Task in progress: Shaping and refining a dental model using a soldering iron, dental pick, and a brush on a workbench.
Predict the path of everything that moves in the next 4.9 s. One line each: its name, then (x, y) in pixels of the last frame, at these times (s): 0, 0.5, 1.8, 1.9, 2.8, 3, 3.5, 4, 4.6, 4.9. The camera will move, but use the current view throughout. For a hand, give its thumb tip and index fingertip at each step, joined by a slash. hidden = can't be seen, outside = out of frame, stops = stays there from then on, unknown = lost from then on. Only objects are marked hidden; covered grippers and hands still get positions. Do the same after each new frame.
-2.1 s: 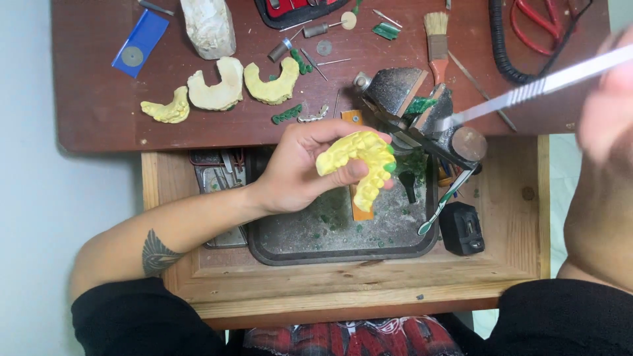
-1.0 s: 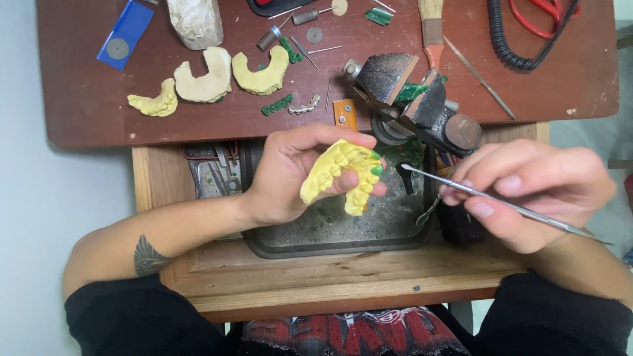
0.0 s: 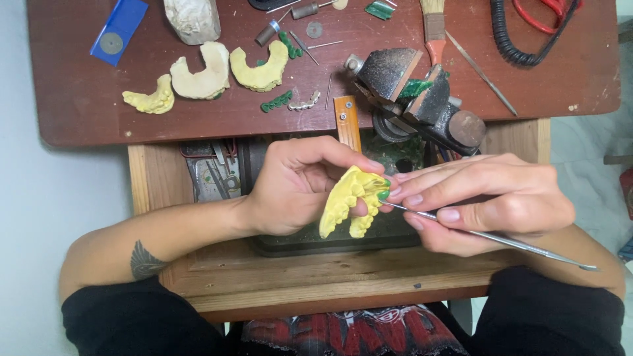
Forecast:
yellow dental arch model with teeth: (353, 193) (357, 203) (358, 199) (359, 197) (354, 196) (353, 198) (352, 208) (355, 209) stops
double-ended metal dental pick: (490, 236) (486, 240) (509, 212) (509, 208) (501, 225) (484, 239) (466, 249) (454, 248) (464, 258) (439, 249)
left hand: (367, 213)/(375, 172) (366, 222)/(372, 178) (358, 204)/(366, 168) (362, 204)/(368, 167) (363, 216)/(355, 164) (362, 217)/(350, 165) (364, 223)/(351, 176) (363, 230)/(344, 180) (350, 206)/(348, 179) (361, 227)/(345, 185)
right hand: (401, 225)/(441, 217) (407, 220)/(446, 223) (413, 218)/(437, 210) (420, 216)/(441, 209) (413, 219)/(443, 214) (422, 224)/(436, 222) (418, 238)/(423, 234) (413, 237)/(413, 226) (418, 245)/(417, 229) (409, 240)/(407, 230)

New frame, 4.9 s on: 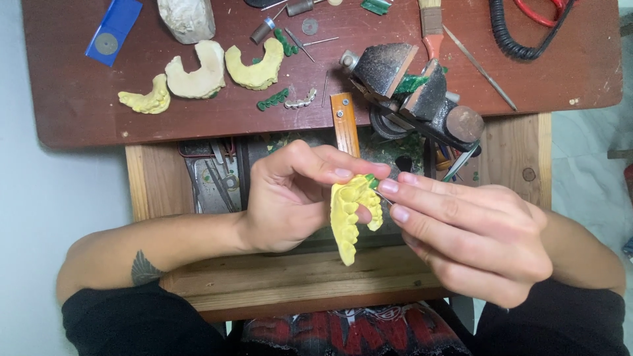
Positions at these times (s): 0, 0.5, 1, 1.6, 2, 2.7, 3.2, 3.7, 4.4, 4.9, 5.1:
yellow dental arch model with teeth: (352, 207) (346, 207) (353, 206) (335, 180) (309, 93) (301, 90) (306, 87) stops
double-ended metal dental pick: (435, 247) (475, 252) (479, 215) (508, 216) (536, 192) (541, 232) (568, 171) (501, 228) (484, 67) (514, 46) outside
small green wax tooth piece: (373, 183) (376, 187) (386, 197) (404, 203) (428, 206) (420, 258) (445, 157) (410, 170) (362, 186) stops
paintbrush with orange handle: (431, 24) (431, 24) (431, 24) (431, 24) (431, 24) (431, 24) (431, 24) (431, 24) (431, 24) (470, 8) (566, 5)
left hand: (357, 225)/(340, 184) (347, 214)/(344, 179) (363, 196)/(364, 180) (344, 183)/(337, 155) (325, 91)/(321, 78) (307, 88)/(297, 79) (308, 72)/(299, 53) (371, 223)/(380, 212) (371, 202)/(364, 178) (367, 203)/(361, 169) (364, 203)/(359, 179)
right hand: (405, 239)/(404, 229) (430, 235)/(445, 234) (388, 206)/(470, 208) (405, 224)/(493, 214) (441, 215)/(505, 181) (427, 271)/(514, 221) (452, 175)/(536, 153) (394, 224)/(470, 206) (448, 74)/(496, 59) (478, 45)/(531, 39) (558, 22)/(597, 17)

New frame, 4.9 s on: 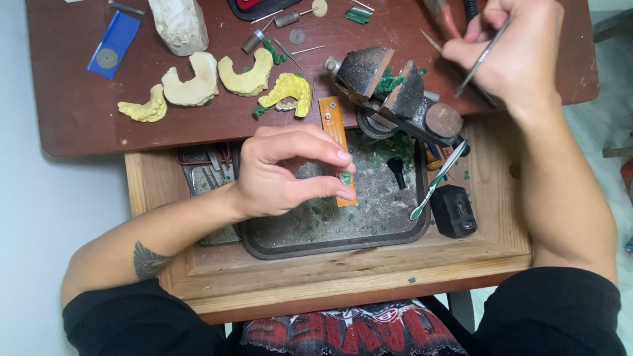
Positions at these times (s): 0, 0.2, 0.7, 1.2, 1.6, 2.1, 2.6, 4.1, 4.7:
double-ended metal dental pick: (490, 47) (615, 101) (578, 251) (581, 263) (558, 263) (575, 289) (563, 273) (574, 282) (568, 319)
small green wax tooth piece: (344, 178) (345, 179) (336, 168) (349, 175) (349, 173) (347, 157) hidden (349, 170) (352, 159)
paintbrush with orange handle: (444, 14) (529, 8) (418, 195) (431, 198) (415, 194) (427, 190) (412, 189) (451, 169) (425, 190)
left hand: (352, 195)/(345, 162) (350, 195)/(342, 171) (342, 176)/(332, 163) (355, 186)/(347, 180) (351, 185)/(349, 178) (341, 171)/(340, 153) (343, 165)/(340, 149) (341, 174)/(338, 161) (344, 166)/(345, 154)
right hand: (457, 49)/(503, 40) (528, 24)/(562, 18) (469, 230)/(554, 246) (481, 236)/(507, 250) (473, 219)/(542, 243) (468, 220)/(490, 236) (498, 260)/(458, 236) (481, 203)/(512, 199) (482, 263)/(482, 233)

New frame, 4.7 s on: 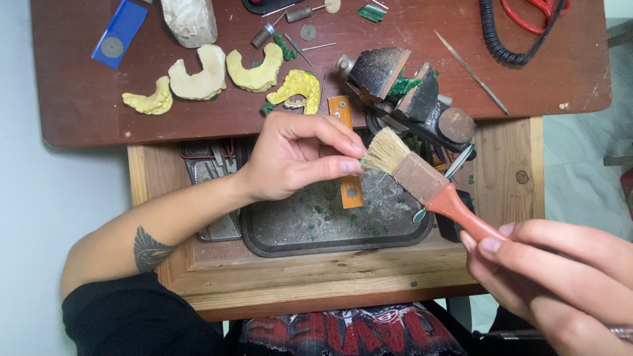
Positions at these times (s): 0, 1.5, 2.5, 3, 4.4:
double-ended metal dental pick: (579, 333) (559, 316) (562, 314) (551, 315) (556, 317)
small green wax tooth piece: (363, 161) (363, 142) (359, 144) hidden hidden
paintbrush with orange handle: (441, 198) (422, 193) (427, 187) (414, 195) (417, 197)
left hand: (354, 168)/(356, 156) (353, 151)/(354, 141) (353, 157)/(351, 144) (352, 153)/(350, 142) (357, 165)/(357, 154)
right hand: (490, 272)/(492, 242) (444, 252)/(502, 283) (438, 250)/(498, 286) (436, 265)/(476, 283) (432, 254)/(486, 290)

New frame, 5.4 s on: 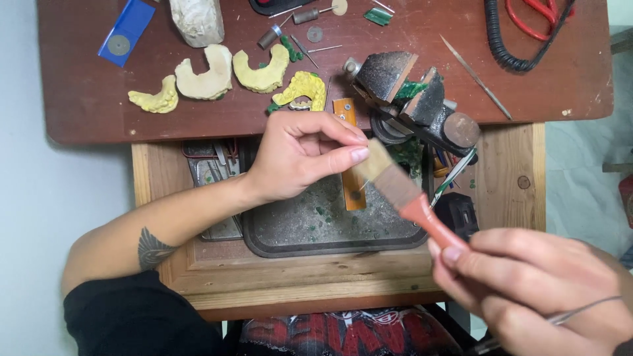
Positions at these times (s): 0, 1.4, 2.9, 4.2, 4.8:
double-ended metal dental pick: (549, 323) hidden (561, 329) (559, 336) hidden
paintbrush with orange handle: (415, 208) (457, 203) (424, 211) (424, 213) (431, 228)
left hand: (362, 157)/(361, 146) (361, 153)/(368, 148) stops
right hand: (427, 268)/(479, 294) (522, 256)/(486, 261) (468, 294)/(453, 273) (464, 289)/(466, 283) (464, 296)/(470, 272)

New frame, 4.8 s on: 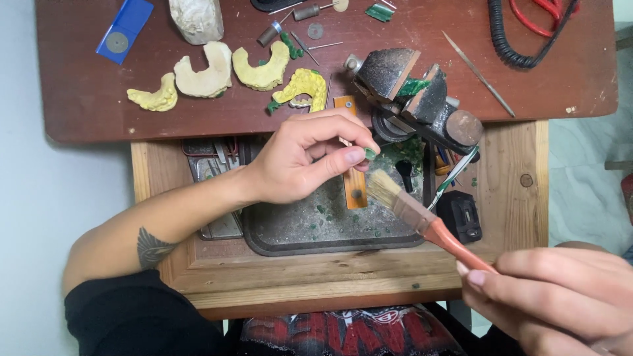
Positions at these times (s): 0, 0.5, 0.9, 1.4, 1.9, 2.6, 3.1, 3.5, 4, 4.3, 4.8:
double-ended metal dental pick: hidden hidden hidden (559, 349) (549, 349) hidden hidden (544, 286) (543, 47) (513, 34) (610, 23)
small green wax tooth piece: (370, 154) hidden hidden hidden hidden (371, 160) (372, 151) (364, 139) (367, 151) (364, 154) (355, 168)
paintbrush with orange handle: (433, 228) (430, 217) (433, 207) (426, 217) (428, 210) (446, 217) (448, 224) (478, 137) outside (497, 9) (476, 26)
left hand: (359, 154)/(374, 150) (365, 160)/(375, 150) (367, 158)/(372, 148) (368, 162)/(373, 155) (368, 167)/(377, 153) (369, 170)/(375, 154) (368, 162)/(374, 148) (359, 153)/(366, 138) (365, 158)/(372, 145) (363, 170)/(365, 152) (351, 184)/(351, 147)
right hand: (466, 297)/(473, 273) (454, 268)/(478, 293) (464, 273)/(480, 285) (484, 290)/(469, 271) (463, 291)/(467, 271) (482, 283)/(478, 262) (482, 280)/(481, 272) (511, 223)/(501, 210) (524, 2)/(568, 34) (480, 26)/(525, 30) (624, 35)/(599, 22)

